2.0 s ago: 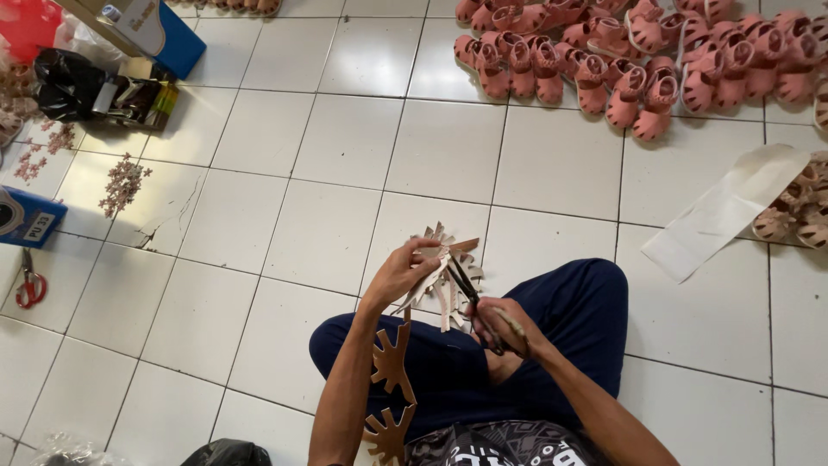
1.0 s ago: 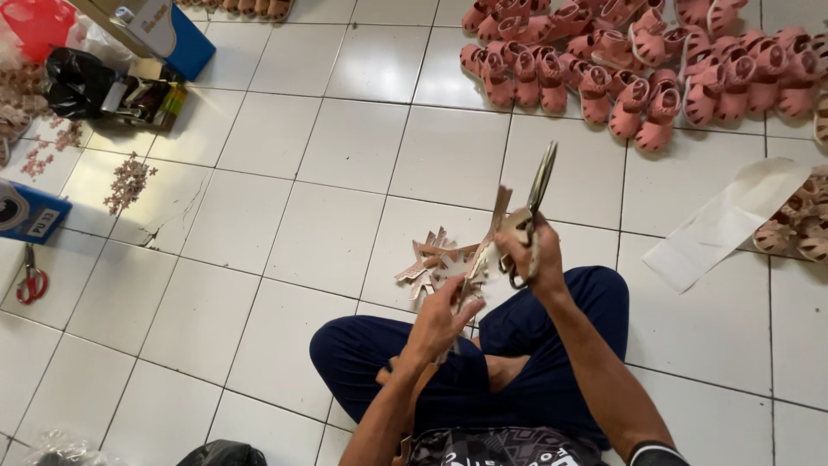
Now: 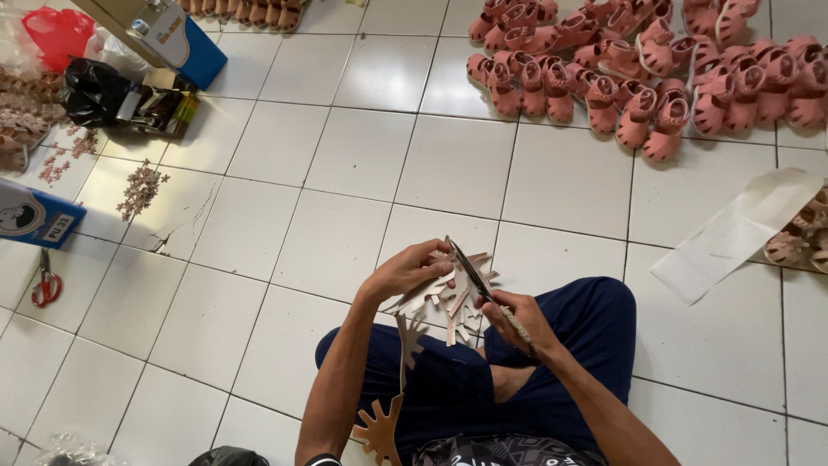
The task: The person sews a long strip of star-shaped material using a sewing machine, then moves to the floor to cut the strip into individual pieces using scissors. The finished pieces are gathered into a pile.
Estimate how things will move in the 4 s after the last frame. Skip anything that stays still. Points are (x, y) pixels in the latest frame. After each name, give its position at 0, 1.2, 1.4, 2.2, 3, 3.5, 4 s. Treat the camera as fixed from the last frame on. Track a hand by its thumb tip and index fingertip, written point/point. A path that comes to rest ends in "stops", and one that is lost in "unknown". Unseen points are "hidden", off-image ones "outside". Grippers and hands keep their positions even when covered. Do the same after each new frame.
large black metal scissors: (489, 295) (489, 310) (491, 297) (536, 234) (483, 314) (505, 288) (555, 233)
strip of star-shaped material: (409, 334) (402, 339) (399, 339) (471, 339) (402, 336) (408, 333) (448, 325)
left hand: (450, 265)/(453, 256) (446, 258)/(445, 254) (446, 265)/(450, 256) (479, 327)/(473, 305) (454, 260)/(449, 247) (472, 267)/(467, 251) (447, 288)/(456, 297)
right hand: (483, 305)/(478, 308) (494, 310)/(477, 322) (488, 302)/(480, 314) (501, 247)/(513, 240) (489, 315)/(474, 331) (477, 316)/(478, 293) (525, 246)/(537, 234)

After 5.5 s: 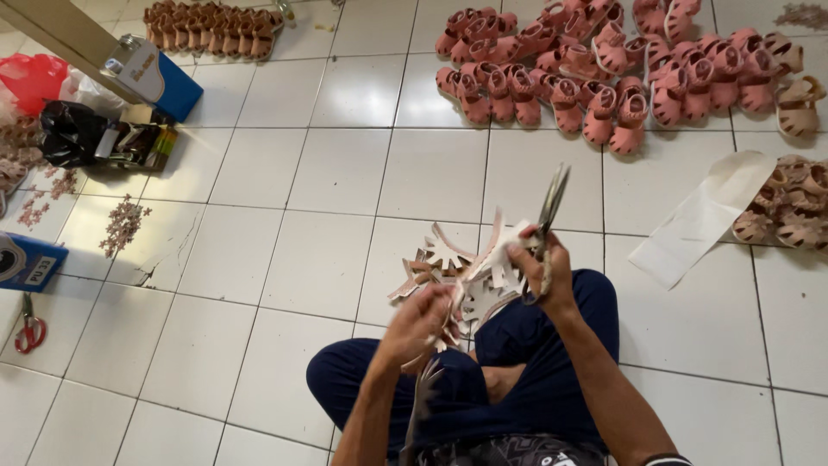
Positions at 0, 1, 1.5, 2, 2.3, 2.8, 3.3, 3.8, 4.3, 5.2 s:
large black metal scissors: (543, 236) (491, 302) (539, 232) (516, 288) (483, 309) (498, 290) (546, 243) (471, 313) (483, 301) (514, 277)
strip of star-shaped material: (446, 317) (414, 344) (474, 348) (401, 330) (404, 345) (422, 346) (446, 335) (402, 332) (400, 341) (404, 347)
left hand: (446, 302)/(457, 297) (446, 277)/(449, 264) (464, 333)/(470, 325) (448, 263)/(444, 252) (440, 280)/(438, 271) (457, 290)/(458, 284) (463, 293)/(468, 286) (432, 263)/(431, 252) (439, 273)/(443, 267) (443, 254)/(443, 249)
right hand: (512, 248)/(521, 239) (479, 303)/(482, 318) (511, 245)/(518, 238) (508, 293)/(504, 284) (483, 313)/(472, 320) (470, 306)/(471, 297) (515, 255)/(520, 251) (478, 317)/(465, 325) (470, 308)/(478, 316) (501, 281)/(499, 277)

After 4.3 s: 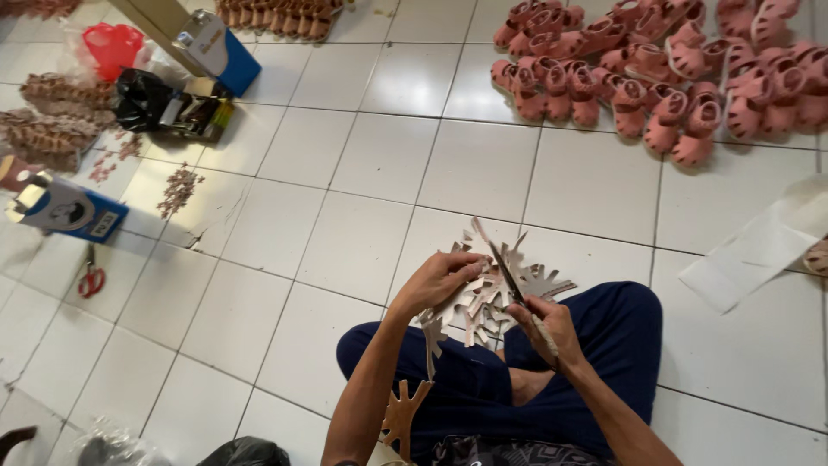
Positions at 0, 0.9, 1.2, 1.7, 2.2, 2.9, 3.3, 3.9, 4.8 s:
large black metal scissors: (521, 302) (557, 281) (517, 314) (534, 300) (589, 242) (520, 306) (538, 282) (540, 328) (588, 248)
strip of star-shaped material: (433, 330) (438, 337) (427, 333) (455, 341) (451, 334) (437, 318) (470, 328) (425, 333) (498, 338)
brown star-shaped piece: hidden (512, 266) (506, 253) (548, 238) stops
left hand: (480, 267)/(484, 262) (488, 249)/(487, 243) (486, 256)/(484, 249) (505, 277)/(510, 274) (483, 275)/(490, 268) (483, 268)/(489, 252) (498, 297)/(501, 280) (484, 274)/(485, 269) (492, 315)/(495, 301)
right hand: (508, 306)/(514, 316) (543, 283)/(541, 279) (515, 320)/(506, 321) (511, 315)/(513, 295) (560, 250)/(576, 242) (514, 310)/(507, 312) (515, 296)/(522, 280) (538, 319)/(526, 326) (555, 260)/(561, 251)

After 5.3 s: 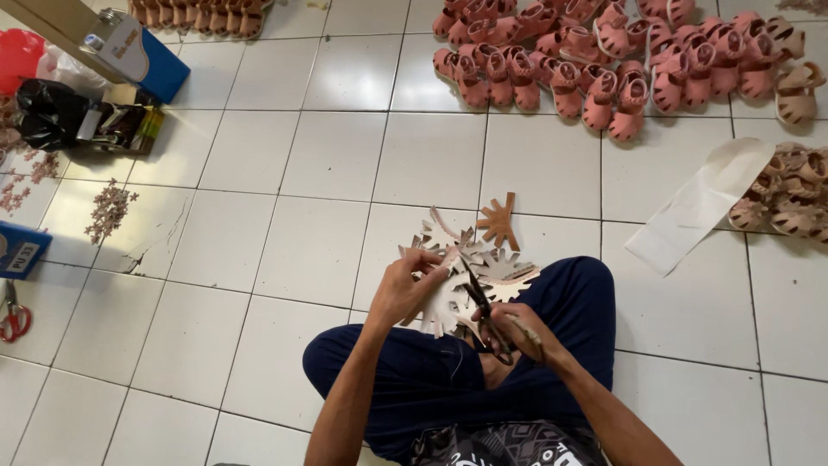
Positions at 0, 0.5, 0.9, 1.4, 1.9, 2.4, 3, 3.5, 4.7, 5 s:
large black metal scissors: (486, 311) (491, 292) (506, 260) (545, 238) (474, 305) (490, 281) (532, 235) (479, 317) (488, 298) (530, 312)
strip of star-shaped material: (437, 304) (436, 304) (459, 282) (461, 262) (426, 302) (444, 301) (454, 266) (443, 283) hidden hidden
left hand: (443, 272)/(440, 263) (449, 273)/(447, 269) (459, 277)/(451, 282) (442, 268)/(454, 268) (440, 272)/(436, 250) (452, 270)/(452, 266) (421, 283)/(440, 285) (421, 267)/(435, 280) (345, 334)/(352, 328) (232, 364)/(173, 374)
right hand: (497, 308)/(479, 320) (483, 301)/(485, 312) (481, 279)/(485, 266) (525, 238)/(533, 225) (477, 310)/(467, 319) (468, 308)/(468, 290) (504, 253)/(508, 240) (488, 322)/(473, 333) (475, 314)/(491, 298) (513, 321)/(530, 308)

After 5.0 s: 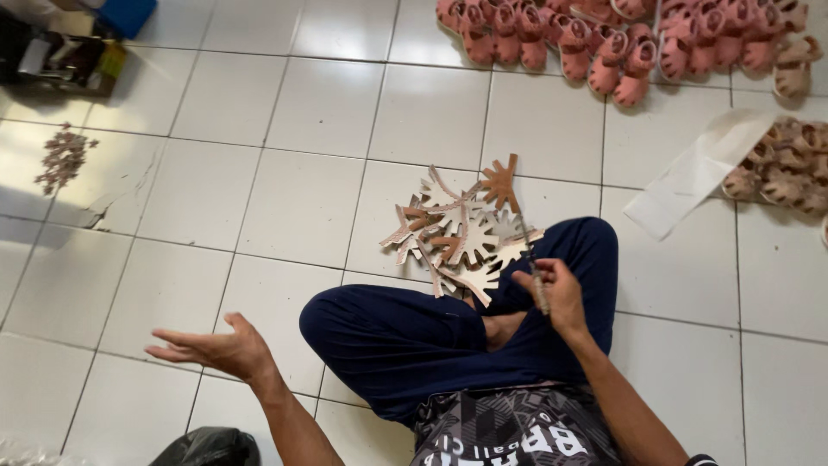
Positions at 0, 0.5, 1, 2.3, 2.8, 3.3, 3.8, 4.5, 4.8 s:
large black metal scissors: (534, 269) (583, 200) (552, 209) stops
stack of cut star-shaped pieces: hidden (465, 244) (465, 245) (437, 255) (480, 241) (471, 243) (491, 229) (501, 235) (498, 235)
left hand: (223, 316)/(158, 324) (466, 256)/(453, 232) (453, 255)/(450, 252) (427, 250)/(429, 241) (434, 252)/(412, 236) (449, 237)/(448, 232) (457, 217)/(451, 216) (442, 234)/(439, 236) (476, 260)/(471, 264)
right hand: (518, 278)/(533, 267) (564, 208)/(591, 207) (530, 225)/(548, 210) (434, 259)/(437, 240) (481, 237)/(481, 239) (485, 237)/(489, 222) (500, 228)/(496, 221) (515, 235)/(508, 229) (516, 227)/(512, 220)

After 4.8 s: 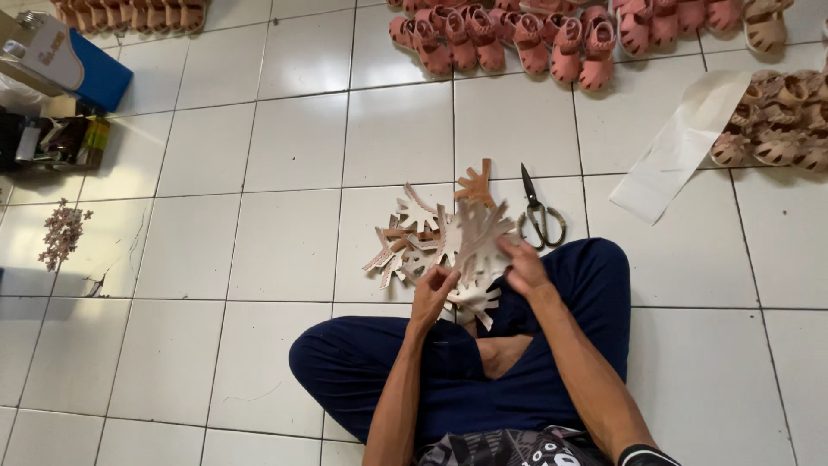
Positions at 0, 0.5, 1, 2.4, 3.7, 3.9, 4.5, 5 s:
stack of cut star-shaped pieces: (479, 241) (490, 241) (460, 261) (459, 279) (454, 282) (460, 283) (508, 249) (483, 250)
left hand: (461, 270)/(458, 275) (441, 260)/(431, 248) (443, 279)/(439, 266) (434, 266)/(452, 264) (426, 264)/(453, 261) (432, 255)/(457, 250) (474, 242)/(473, 236) (451, 235)/(450, 222)
right hand: (494, 230)/(490, 224) (506, 233)/(500, 225) (470, 247)/(470, 240) (468, 258)/(471, 253) (460, 273)/(465, 252) (460, 274)/(472, 261) (520, 233)/(515, 228) (500, 226)/(498, 227)

